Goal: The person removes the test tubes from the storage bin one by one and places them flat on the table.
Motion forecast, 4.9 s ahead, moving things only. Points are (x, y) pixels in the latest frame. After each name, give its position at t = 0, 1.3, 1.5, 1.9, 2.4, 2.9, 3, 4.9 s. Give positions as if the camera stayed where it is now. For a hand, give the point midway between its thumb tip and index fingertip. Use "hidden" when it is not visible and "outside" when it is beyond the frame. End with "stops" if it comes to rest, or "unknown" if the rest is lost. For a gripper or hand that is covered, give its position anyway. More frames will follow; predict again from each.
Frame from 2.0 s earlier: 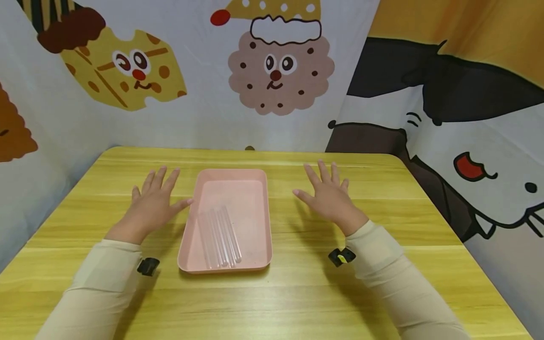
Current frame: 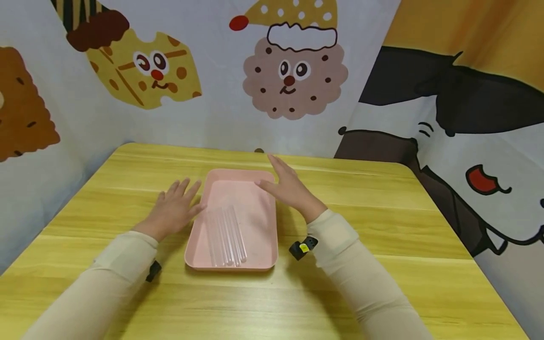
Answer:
right hand: (263, 166) (251, 176) (250, 180) (248, 188) (244, 195) (240, 201) (239, 203) (235, 217)

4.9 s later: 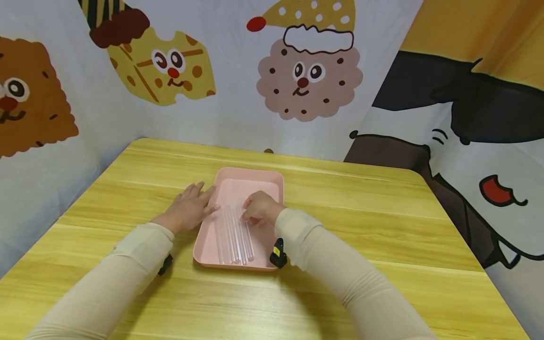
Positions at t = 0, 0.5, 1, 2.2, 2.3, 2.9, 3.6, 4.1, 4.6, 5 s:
clear test tube: (246, 232) (250, 231) (250, 229) (255, 215) (257, 213) (269, 207) (282, 204) (289, 206) stops
right hand: (244, 216) (245, 217) (245, 214) (252, 197) (255, 196) (268, 189) (283, 186) (290, 189) (293, 192) (293, 194)

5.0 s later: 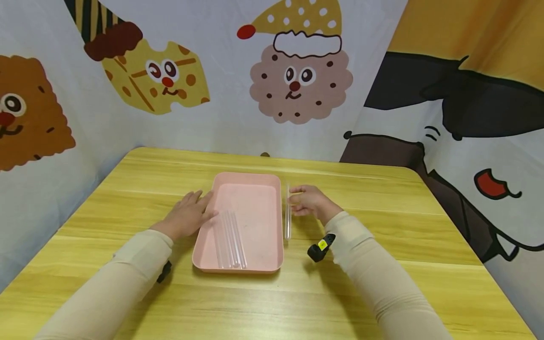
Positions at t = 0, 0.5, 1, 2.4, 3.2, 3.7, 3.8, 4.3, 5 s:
right hand: (289, 196) (290, 199) (290, 201) (290, 204) (291, 201) (292, 193) (293, 192) (292, 189) (277, 192)

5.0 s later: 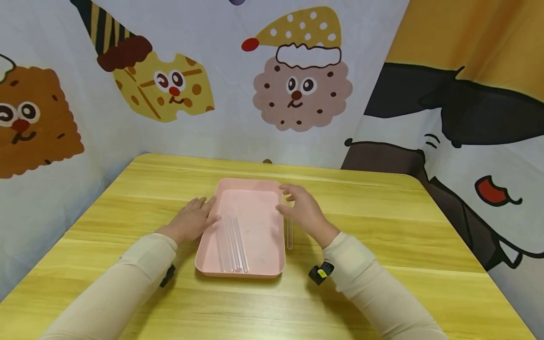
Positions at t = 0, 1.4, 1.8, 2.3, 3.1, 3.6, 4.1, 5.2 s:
right hand: (279, 197) (250, 210) (245, 211) (243, 216) (242, 222) (240, 227) (239, 229) (238, 232)

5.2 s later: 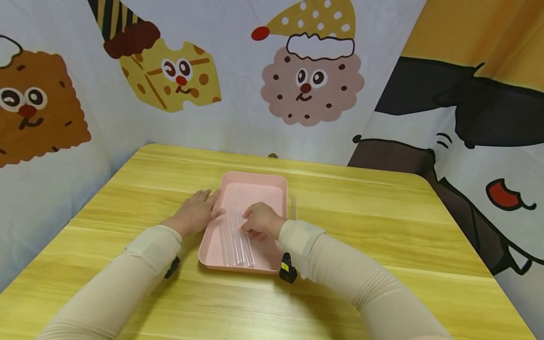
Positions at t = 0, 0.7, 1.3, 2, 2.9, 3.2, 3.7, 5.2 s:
clear test tube: (246, 239) (247, 237) (248, 228) (254, 218) (267, 211) (272, 210) (279, 207) (304, 214)
right hand: (242, 226) (244, 223) (247, 211) (254, 202) (266, 193) (270, 193) (278, 189) (306, 197)

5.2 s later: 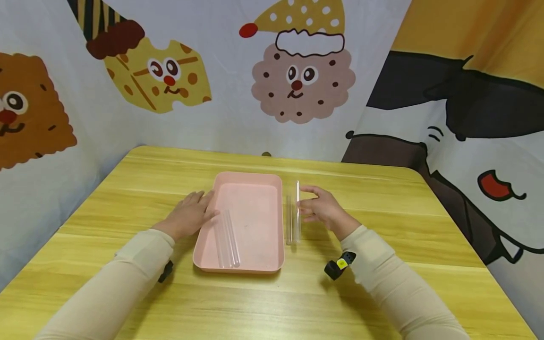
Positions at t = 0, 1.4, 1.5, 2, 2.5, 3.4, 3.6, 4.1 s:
right hand: (300, 196) (300, 204) stops

